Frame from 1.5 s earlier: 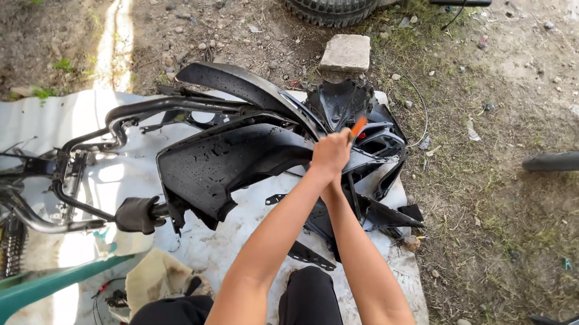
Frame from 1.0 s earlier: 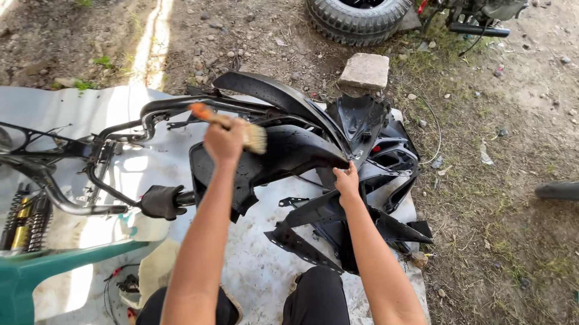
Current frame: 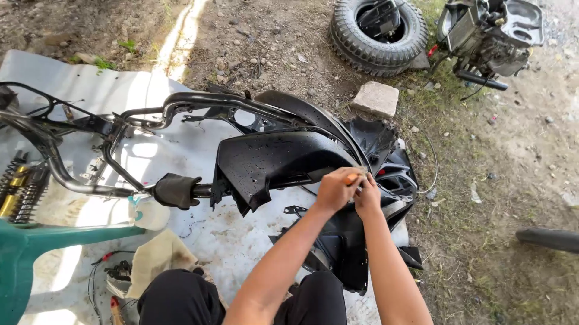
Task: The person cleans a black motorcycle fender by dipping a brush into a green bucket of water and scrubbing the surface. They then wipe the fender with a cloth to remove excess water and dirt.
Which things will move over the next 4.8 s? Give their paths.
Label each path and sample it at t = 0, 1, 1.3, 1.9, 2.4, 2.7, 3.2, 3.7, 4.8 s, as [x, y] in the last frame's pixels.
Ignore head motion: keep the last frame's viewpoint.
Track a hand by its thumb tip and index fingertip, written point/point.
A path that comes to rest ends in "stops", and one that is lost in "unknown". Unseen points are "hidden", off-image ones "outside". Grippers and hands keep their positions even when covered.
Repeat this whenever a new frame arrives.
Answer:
paintbrush with orange-tipped handle: [356, 178] [246, 186] [231, 140] [288, 147] [277, 140] [237, 217] [232, 208] [227, 208] [179, 215]
black motorcycle fender panel: [280, 158] [283, 155] [290, 157] [277, 153] [275, 153] [281, 151] [284, 150] [281, 156] [276, 141]
left hand: [360, 180]/[361, 172] [265, 189]/[264, 183] [249, 139]/[248, 136] [303, 149]/[302, 145] [290, 137]/[288, 137] [244, 205]/[244, 204] [237, 196]/[231, 195] [234, 198]/[231, 196] [187, 204]/[186, 202]
right hand: [366, 176]/[366, 171] [314, 157]/[340, 141] [311, 156]/[338, 141] [313, 158]/[339, 142] [309, 160]/[333, 143] [313, 169]/[337, 151] [322, 164]/[343, 159] [309, 163]/[324, 146] [215, 201]/[219, 193]

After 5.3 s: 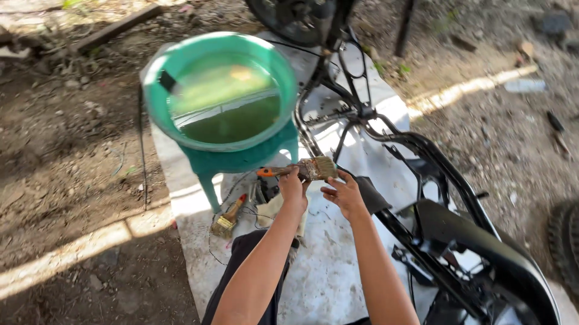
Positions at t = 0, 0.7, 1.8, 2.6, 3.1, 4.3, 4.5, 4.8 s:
paintbrush with orange-tipped handle: [301, 170] [279, 129] [306, 130] stops
black motorcycle fender panel: [470, 239] [470, 239] [470, 239] [498, 234] [493, 247] [518, 240] [517, 240] [519, 234]
left hand: [297, 167]/[295, 164] [284, 149]/[282, 143] [419, 227]/[421, 225] [457, 258]/[458, 258] [460, 262]/[460, 260] [460, 265]/[459, 260] stops
right hand: [331, 176]/[336, 170] [301, 138]/[315, 128] [491, 296]/[496, 300] [578, 308]/[563, 306] [546, 303]/[538, 292] outside/[503, 317] outside/[500, 319] outside/[493, 322]

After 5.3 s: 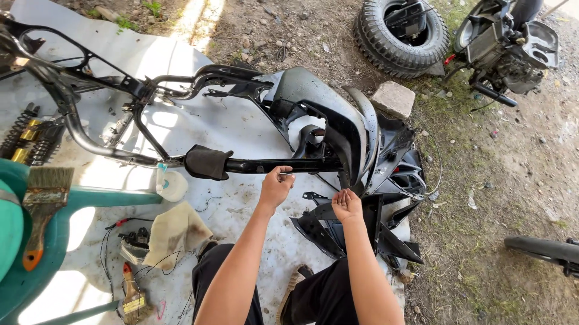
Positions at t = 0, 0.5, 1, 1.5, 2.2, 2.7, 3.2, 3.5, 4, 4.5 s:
paintbrush with orange-tipped handle: [42, 209] [42, 209] [42, 209] [32, 229] [43, 233] outside outside outside outside outside
left hand: [293, 176]/[291, 170] [268, 175]/[265, 170] [149, 197]/[145, 193] [59, 256]/[65, 251] [54, 252]/[56, 251] outside outside outside outside outside
right hand: [348, 190]/[345, 188] [300, 182]/[297, 184] [196, 179]/[193, 181] [89, 202]/[97, 198] [110, 198]/[113, 195] [52, 231]/[55, 227] [4, 296]/[10, 276] [40, 276]/[41, 269] [39, 259]/[42, 255] outside/[16, 291]

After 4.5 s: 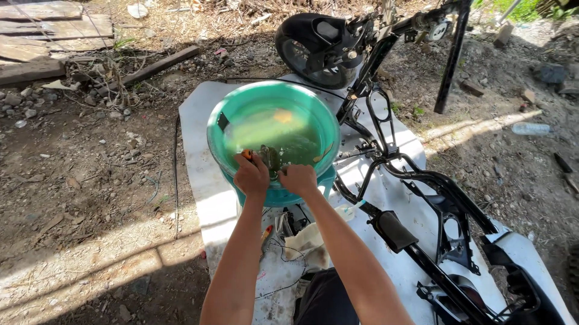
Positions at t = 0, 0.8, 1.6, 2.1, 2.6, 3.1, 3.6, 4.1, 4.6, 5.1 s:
paintbrush with orange-tipped handle: [262, 158] [360, 177] outside outside outside outside outside [513, 242] [512, 244] outside
black motorcycle fender panel: [529, 269] [529, 269] [530, 283] [536, 283] [542, 282] [540, 281] [542, 280] [541, 285] [543, 284] [550, 279]
left hand: [254, 153]/[239, 154] [336, 174]/[329, 167] [516, 312]/[518, 304] outside [531, 308]/[531, 300] [528, 309]/[529, 302] [533, 310]/[534, 302] [501, 234]/[499, 227] [507, 240]/[506, 236] outside
right hand: [280, 173]/[286, 176] [398, 266]/[410, 254] outside outside outside outside outside outside outside outside

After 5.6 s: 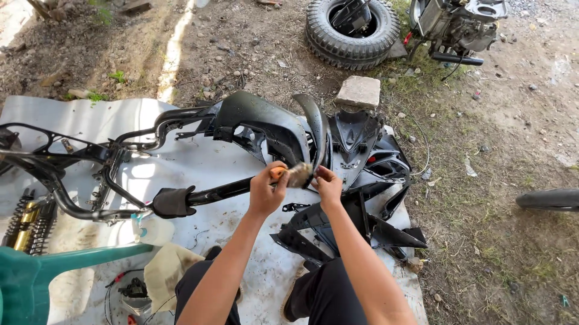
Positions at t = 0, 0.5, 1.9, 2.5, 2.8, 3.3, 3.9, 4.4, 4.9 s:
paintbrush with orange-tipped handle: [292, 174] [308, 155] [132, 237] [57, 293] [46, 289] stops
dark grey cloth: [173, 202] [173, 202] [173, 202] [173, 202] [173, 202] [173, 202] [166, 200] [165, 199] [196, 220]
left hand: [289, 174]/[285, 167] [309, 140]/[306, 133] [88, 262]/[87, 260] [32, 324]/outside [31, 318]/[52, 324] [47, 302]/[71, 308] [148, 219]/[153, 225] [173, 204]/[171, 209] [205, 214]/[213, 214]
right hand: [317, 177]/[318, 166] [314, 179]/[311, 173] [177, 216]/[175, 207] [78, 278]/[79, 251] [64, 277]/[61, 247] [74, 270]/[72, 237] [183, 202]/[207, 207] [177, 206]/[183, 206] [214, 232]/[207, 227]

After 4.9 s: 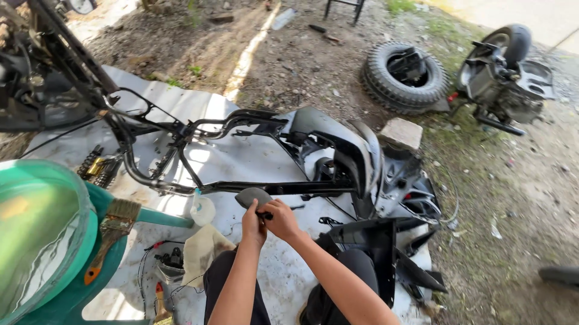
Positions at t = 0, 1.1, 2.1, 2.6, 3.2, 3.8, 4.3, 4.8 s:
black motorcycle fender panel: [337, 134] [337, 134] [331, 130] [331, 133] [329, 132] [329, 137] [327, 138] [318, 138]
dark grey cloth: [254, 200] [304, 212] [314, 170] [342, 175] [335, 137] [343, 179] [321, 131] [353, 161]
left hand: [253, 200]/[260, 202] [295, 205]/[300, 203] [317, 175]/[316, 175] [349, 194]/[344, 176] [352, 149]/[346, 135] [356, 203]/[356, 184] [336, 140]/[332, 128] [363, 182]/[365, 165]
right hand: [266, 217]/[261, 210] [326, 211]/[328, 204] [351, 174]/[360, 165] [354, 174]/[360, 165] [360, 172]/[360, 162] [359, 177]/[361, 168] [358, 173]/[356, 177] [365, 179]/[368, 178]

